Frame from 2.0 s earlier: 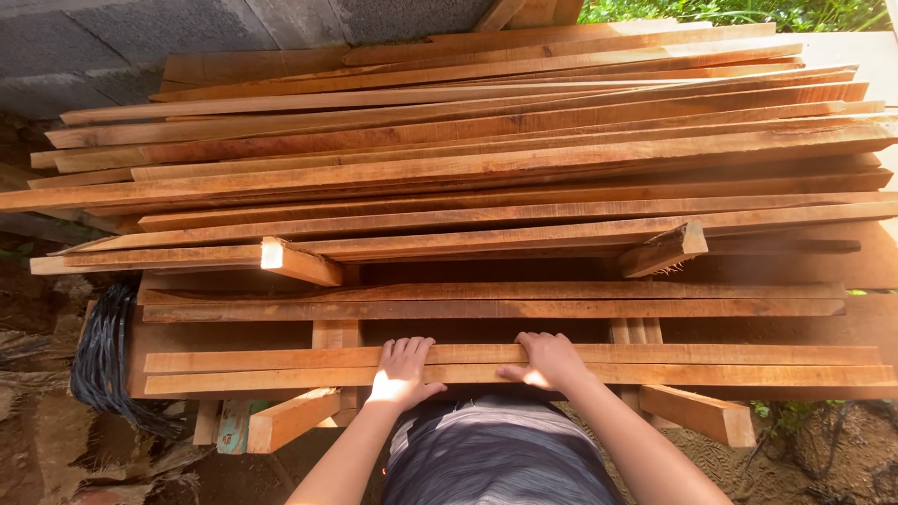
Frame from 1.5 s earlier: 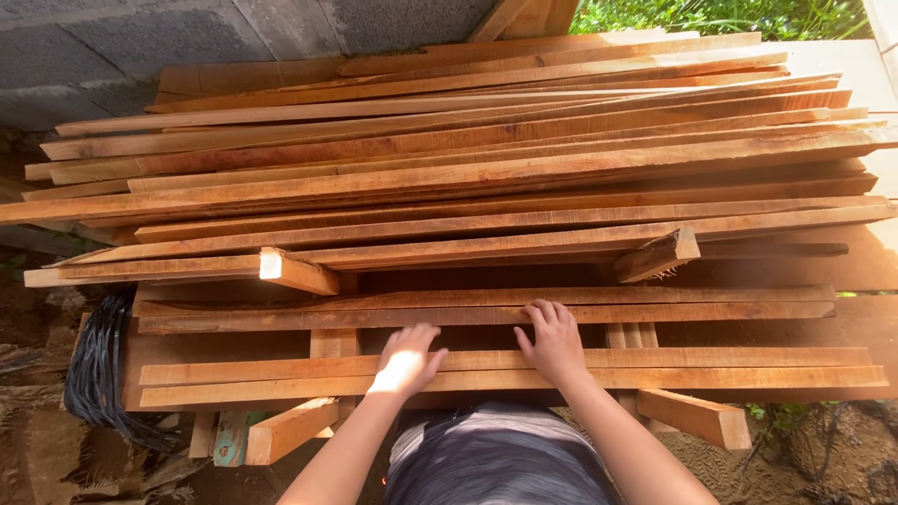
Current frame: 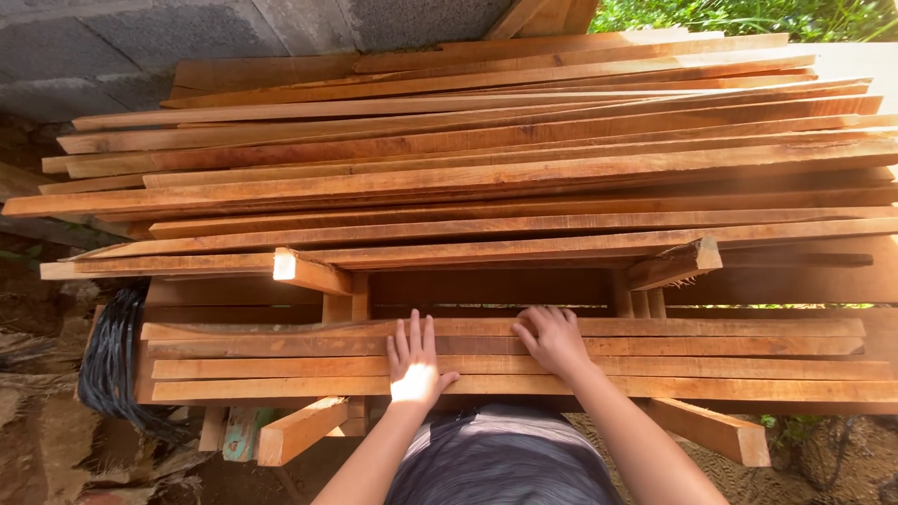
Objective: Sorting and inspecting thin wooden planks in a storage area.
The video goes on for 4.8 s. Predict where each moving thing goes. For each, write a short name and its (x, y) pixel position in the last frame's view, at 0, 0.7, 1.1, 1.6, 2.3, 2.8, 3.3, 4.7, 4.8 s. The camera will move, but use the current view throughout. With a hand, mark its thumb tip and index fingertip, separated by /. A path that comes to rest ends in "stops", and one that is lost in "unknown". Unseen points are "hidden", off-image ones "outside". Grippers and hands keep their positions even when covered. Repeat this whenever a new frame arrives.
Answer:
pair of orange-brown planks, one with a wavy edge: (502, 337) (491, 338) (499, 342) (508, 340) (483, 334) stops
reddish plank with a bark edge: (474, 139) (474, 139) (474, 139) (474, 139) (474, 139) (474, 139) (474, 139) (480, 188) (480, 203)
left hand: (456, 377)/(428, 318) (462, 378)/(429, 322) (460, 396)/(454, 322) (466, 367)/(451, 321) (472, 212)/(450, 177) (431, 140)/(421, 138) (431, 137)/(406, 116) (427, 206)/(411, 182) (425, 185)/(402, 196)
right hand: (514, 326)/(521, 320) (512, 342)/(525, 324) (509, 340)/(526, 324) (498, 345)/(532, 331) (533, 208)/(550, 177) (541, 131)/(553, 127) (542, 139)/(557, 120) (553, 209)/(555, 181) (552, 209)/(561, 197)

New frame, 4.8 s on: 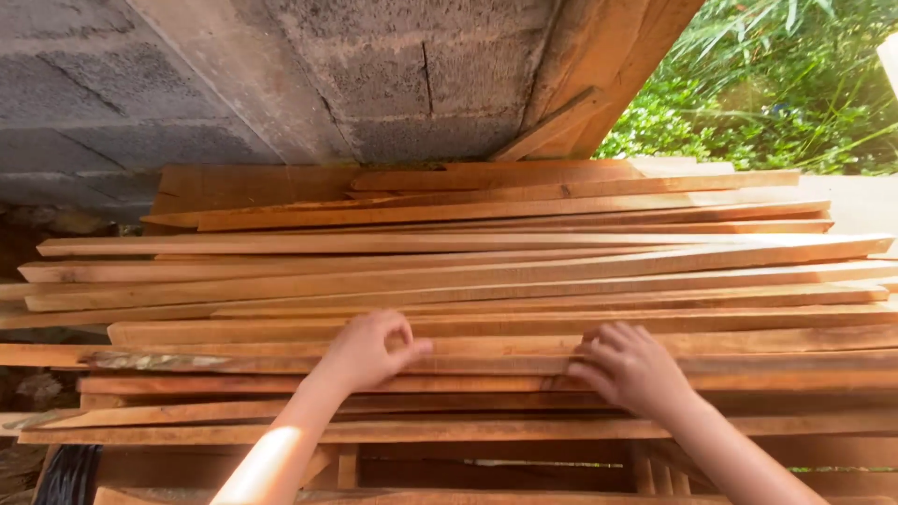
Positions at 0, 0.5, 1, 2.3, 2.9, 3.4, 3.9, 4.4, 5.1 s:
long pale wooden plank: (449, 243) (461, 242) (455, 243) (457, 266) (480, 324) (491, 408) outside outside outside
long pale pinkish wooden plank: (435, 261) (435, 261) (455, 261) (457, 281) (479, 340) (488, 411) stops
long pale tan wooden plank: (463, 276) (463, 276) (461, 279) (464, 279) (486, 328) (490, 363) stops
left hand: (428, 347)/(400, 353) (433, 288)/(410, 241) (429, 287)/(400, 245) (412, 294)/(410, 275) (405, 329)/(417, 306) (422, 429)/(422, 383) outside outside outside
right hand: (572, 371)/(580, 351) (557, 292)/(576, 246) (555, 285)/(575, 237) (573, 288)/(572, 254) (619, 344)/(622, 302) (643, 410)/(648, 367) outside outside outside

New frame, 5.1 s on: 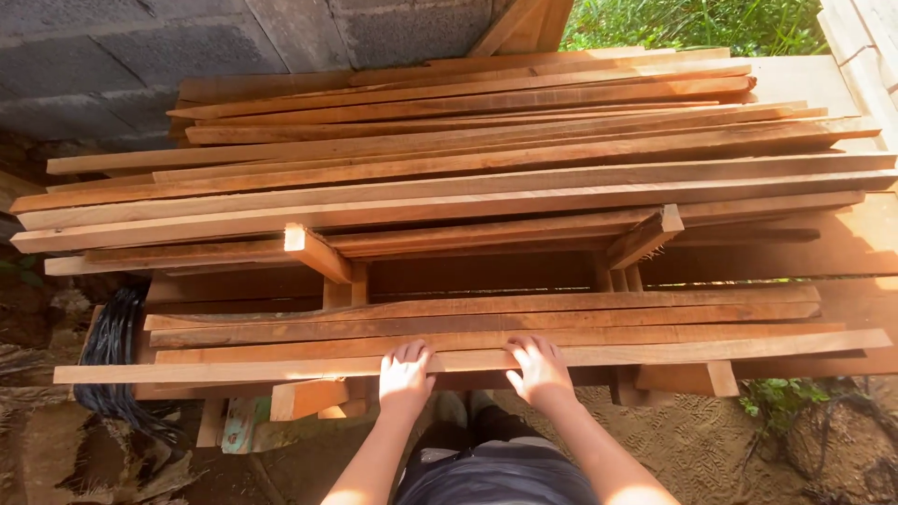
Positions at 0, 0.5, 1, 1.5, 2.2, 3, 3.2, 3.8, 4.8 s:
long pale pinkish wooden plank: (456, 206) (456, 206) (456, 206) (456, 206) (456, 206) (456, 206) (456, 206) (456, 206) (472, 268)
left hand: (430, 380)/(429, 353) (434, 381)/(420, 353) (443, 380)/(425, 350) (432, 379)/(423, 347) (442, 382)/(445, 356) (441, 380)/(447, 358) (439, 379)/(447, 357) (462, 347)/(455, 348) (398, 275)/(402, 252)
right hand: (510, 371)/(508, 345) (509, 370)/(504, 352) (491, 372)/(491, 346) (503, 375)/(497, 349) (456, 330)/(485, 305) (450, 333)/(487, 312) (450, 333)/(487, 310) (467, 309)/(470, 287) (566, 271)/(562, 253)

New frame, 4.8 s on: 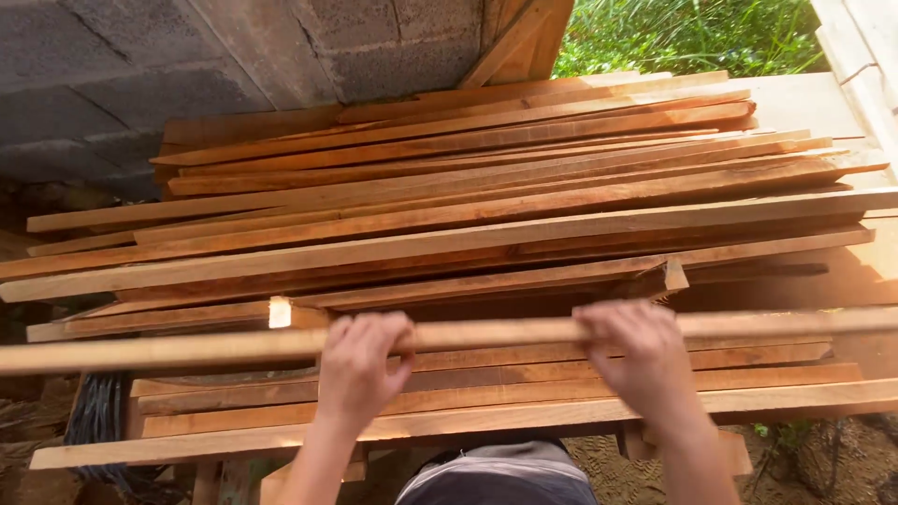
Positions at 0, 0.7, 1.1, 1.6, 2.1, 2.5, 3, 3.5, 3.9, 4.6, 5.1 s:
long pale pinkish wooden plank: (484, 334) (479, 390) (483, 396) (485, 397) (479, 399) (479, 396) (487, 396) stops
left hand: (407, 345)/(411, 325) (431, 406)/(430, 383) (453, 412)/(432, 392) (454, 422)/(444, 387) (453, 420)/(442, 387) (454, 421)/(443, 384) (457, 424)/(448, 386) (453, 424)/(445, 398) (458, 421)/(448, 386) (463, 437)/(463, 390) (462, 438)/(461, 393)
right hand: (583, 335)/(578, 318) (547, 402)/(545, 370) (531, 413)/(543, 375) (503, 409)/(516, 380) (493, 403)/(512, 391) (493, 411)/(499, 385) (493, 405)/(499, 385) (481, 412)/(498, 400) (484, 405)/(492, 388) (459, 368)/(486, 355) (460, 376)/(484, 359)

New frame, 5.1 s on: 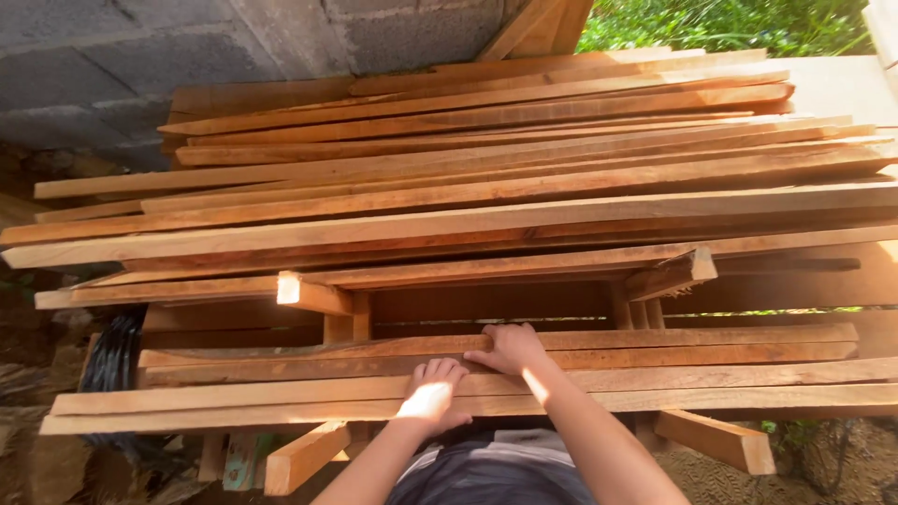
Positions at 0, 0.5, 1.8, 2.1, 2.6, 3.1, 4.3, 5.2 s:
long pale tan wooden plank: (466, 220) (475, 220) (487, 351) (481, 351) (486, 358) (481, 359) (483, 358) (494, 360)
left hand: (465, 419)/(466, 374) (436, 249)/(422, 212) (440, 369)/(443, 342) (467, 379)/(448, 325) (466, 384)/(450, 328) (463, 386)/(448, 330) (470, 382)/(452, 328) (466, 414)/(449, 346)
right hand: (467, 357)/(491, 342) (544, 219)/(563, 190) (533, 364)/(544, 338) (506, 363)/(514, 340) (491, 372)/(496, 349) (486, 372)/(497, 348) (479, 369)/(484, 349) (463, 365)/(499, 337)

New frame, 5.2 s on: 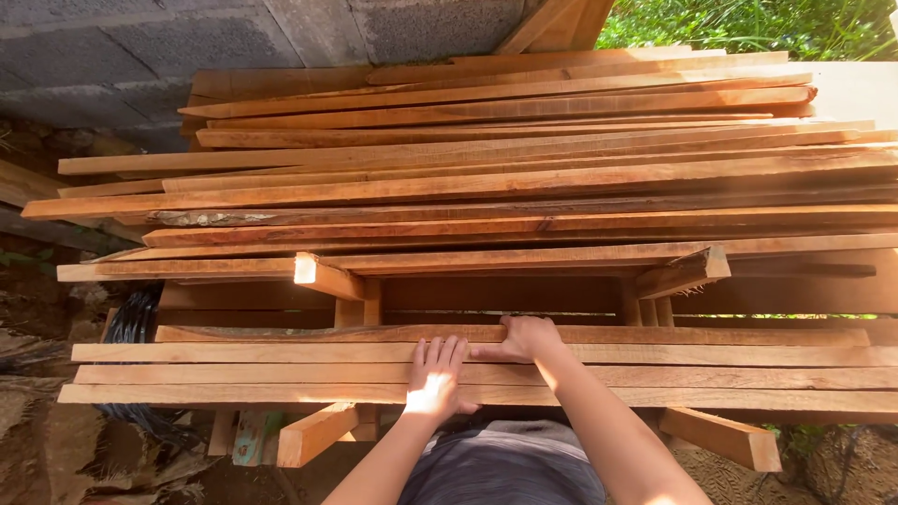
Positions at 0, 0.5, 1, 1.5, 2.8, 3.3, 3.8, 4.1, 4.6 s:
long yellowish wooden plank: (477, 164) (477, 164) (477, 164) (477, 164) (505, 156) (503, 335) (491, 344) stops
left hand: (475, 407)/(460, 338) (473, 410)/(458, 341) (470, 331)/(466, 310) (436, 186)/(415, 174) (450, 183)/(419, 161) (482, 356)/(436, 334) (479, 357)/(455, 341) (479, 353)/(453, 336) (463, 365)/(454, 338)
right hand: (475, 358)/(510, 331) (474, 361)/(510, 334) (512, 287)/(521, 271) (546, 186)/(563, 172) (592, 180)/(619, 152) (538, 351)/(543, 313) (524, 356)/(527, 330) (521, 350)/(523, 328) (512, 351)/(522, 337)

